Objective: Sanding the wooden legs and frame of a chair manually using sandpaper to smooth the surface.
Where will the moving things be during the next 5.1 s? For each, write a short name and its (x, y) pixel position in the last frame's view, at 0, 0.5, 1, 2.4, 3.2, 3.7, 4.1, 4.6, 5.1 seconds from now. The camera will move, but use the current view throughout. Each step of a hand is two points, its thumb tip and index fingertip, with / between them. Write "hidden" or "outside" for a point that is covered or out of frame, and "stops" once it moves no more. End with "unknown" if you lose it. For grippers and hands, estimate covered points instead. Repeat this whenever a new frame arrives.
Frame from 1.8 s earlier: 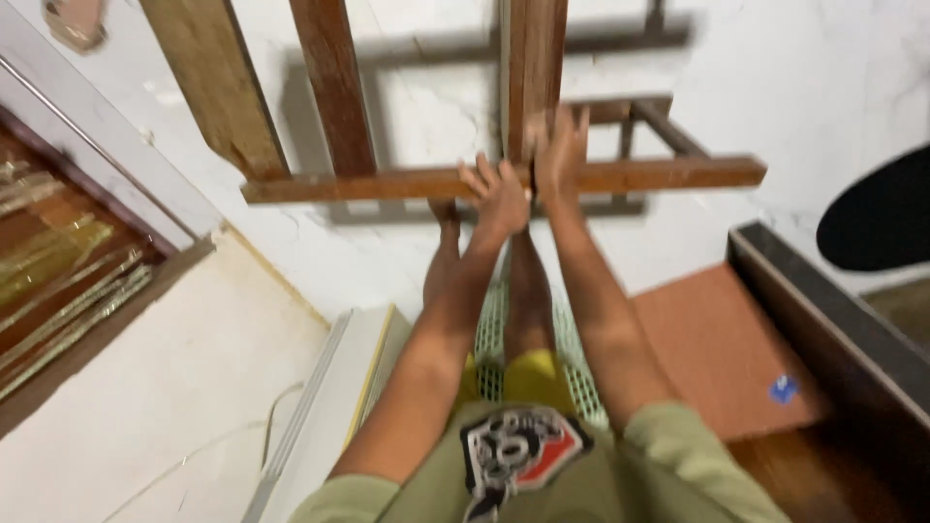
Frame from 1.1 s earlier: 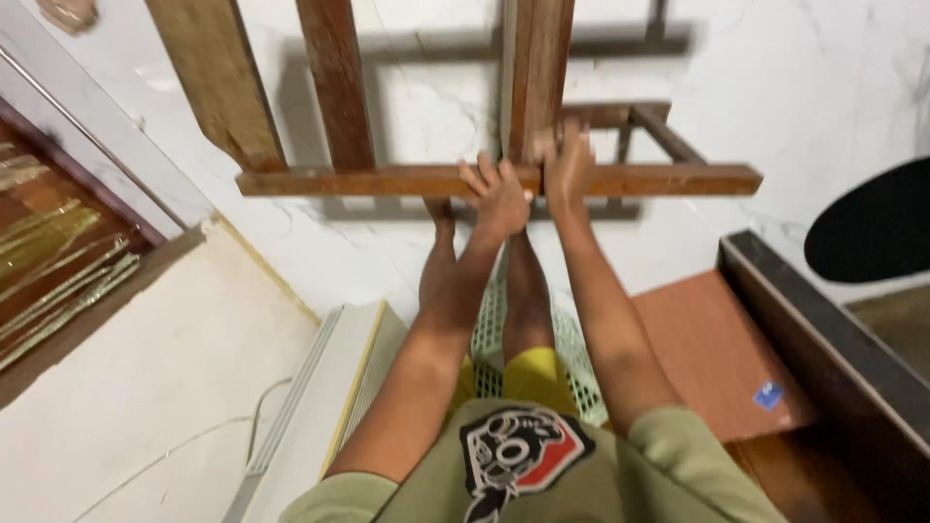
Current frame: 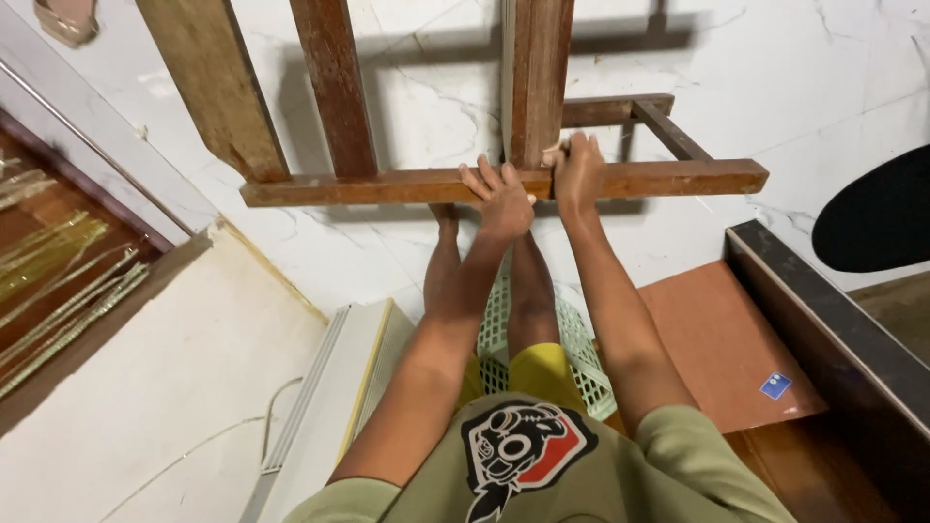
small folded piece of sandpaper: (557, 150) (545, 148) (550, 158) (534, 143) (541, 108) (548, 63) (551, 57) (556, 10) (555, 82)
left hand: (531, 198)/(507, 175) (530, 199)/(506, 175) (532, 199)/(505, 175) (529, 187)/(508, 171) (511, 199)/(510, 174) (515, 201)/(508, 172) (511, 207)/(503, 166) (525, 197)/(506, 168) (519, 199)/(505, 165)
right hand: (564, 86)/(568, 92) (544, 164)/(559, 154) (536, 169)/(558, 154) (517, 187)/(534, 148) (534, 134)/(537, 103) (533, 99)/(540, 70) (543, 88)/(554, 60) (545, 54)/(554, 27) (551, 99)/(556, 68)

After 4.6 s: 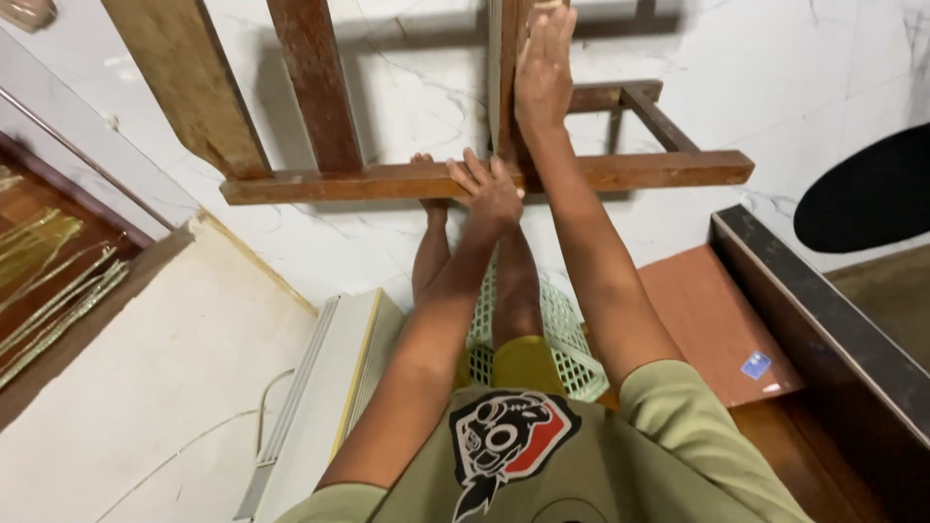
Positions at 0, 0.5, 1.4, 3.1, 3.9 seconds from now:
wooden chair: (507, 70) (507, 70) (505, 77) (502, 68) (499, 49)
small folded piece of sandpaper: (546, 9) (545, 82) (544, 29) hidden outside
right hand: (535, 53)/(544, 26) (541, 99)/(547, 69) (543, 51)/(540, 31) unknown

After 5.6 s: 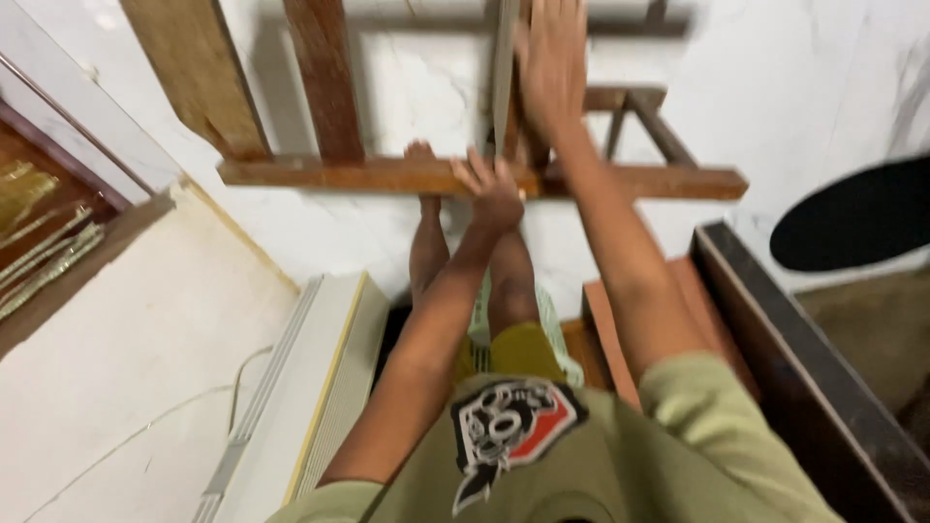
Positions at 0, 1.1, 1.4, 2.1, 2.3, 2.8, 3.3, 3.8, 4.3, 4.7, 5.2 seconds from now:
wooden chair: (510, 73) (518, 61) (520, 53) stops

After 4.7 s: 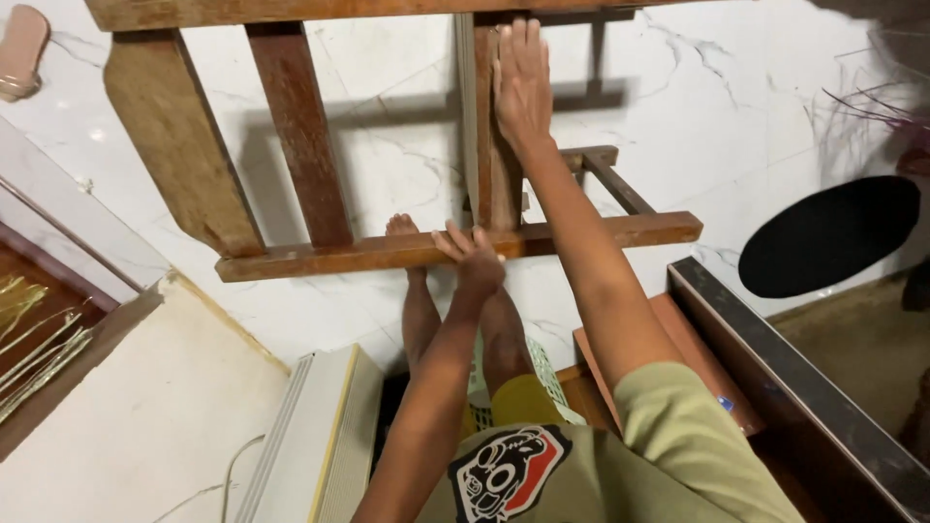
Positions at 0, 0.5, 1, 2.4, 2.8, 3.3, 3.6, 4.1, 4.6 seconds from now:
wooden chair: (487, 134) (484, 132) (485, 140) (480, 146) (481, 140) (473, 146) (468, 135) (467, 127) (469, 128)
small folded piece of sandpaper: (504, 35) (516, 84) (517, 64) hidden hidden hidden hidden hidden hidden
left hand: (498, 253)/(476, 228) (500, 252)/(476, 226) (500, 257)/(480, 233) (500, 255)/(479, 228) (497, 252)/(478, 228) (487, 256)/(476, 230) (486, 248)/(476, 225) (490, 244)/(470, 219) (483, 242)/(472, 223)
right hand: (503, 64)/(510, 28) (519, 108)/(516, 71) (521, 93)/(517, 63) unknown

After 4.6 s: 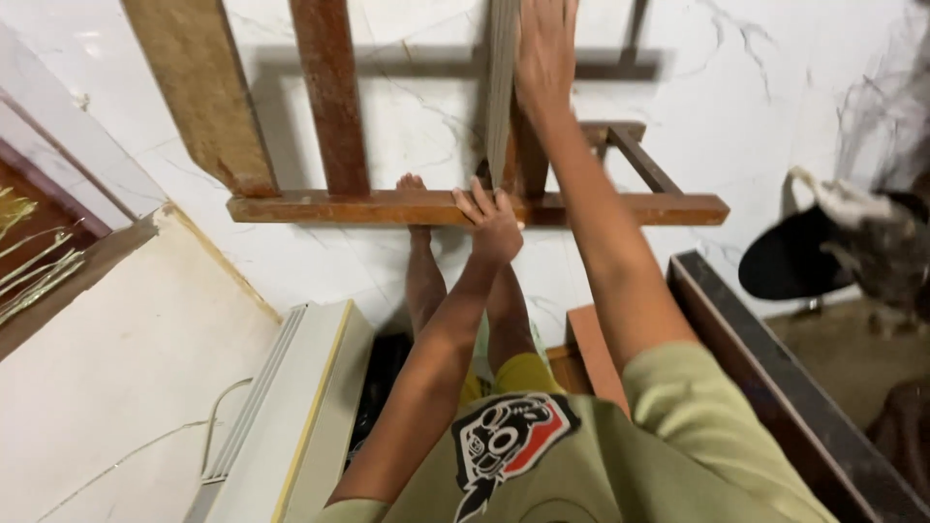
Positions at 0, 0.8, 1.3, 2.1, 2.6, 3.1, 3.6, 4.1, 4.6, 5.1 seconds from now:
wooden chair: (511, 99) (512, 102) (513, 94) (505, 138) (502, 149) (500, 147) (493, 145) (498, 148) (501, 139) (507, 134)
small folded piece of sandpaper: hidden hidden hidden (524, 133) (525, 184) (519, 183) (505, 155) (512, 165) (509, 193) (515, 183)
left hand: (508, 219)/(500, 198) (517, 222)/(500, 196) (519, 228)/(498, 196) (511, 244)/(497, 221) (506, 242)/(486, 227) (470, 228)/(419, 245) (469, 219)/(427, 237) (470, 221)/(427, 239) stops

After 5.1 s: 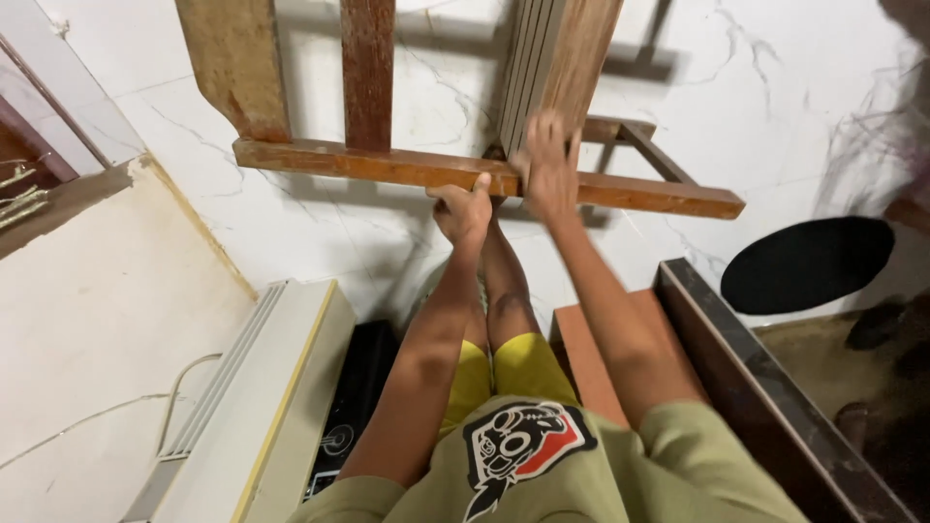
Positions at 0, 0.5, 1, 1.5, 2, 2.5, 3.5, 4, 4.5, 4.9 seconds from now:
wooden chair: (535, 73) (532, 82) (530, 84) (534, 77) (528, 74) (533, 88) (526, 90) (533, 84) (528, 85) (525, 75)
small folded piece of sandpaper: (543, 121) (544, 120) (544, 128) (531, 156) (528, 147) (531, 138) (537, 116) (560, 138) (553, 135) (547, 140)
right hand: (515, 150)/(532, 118) (533, 137)/(536, 130) (557, 124)/(554, 116) (522, 156)/(530, 150) (532, 145)/(535, 151) (541, 140)/(543, 153) (553, 120)/(557, 116) (557, 134)/(566, 140) (565, 138)/(569, 148) (563, 148)/(566, 154)

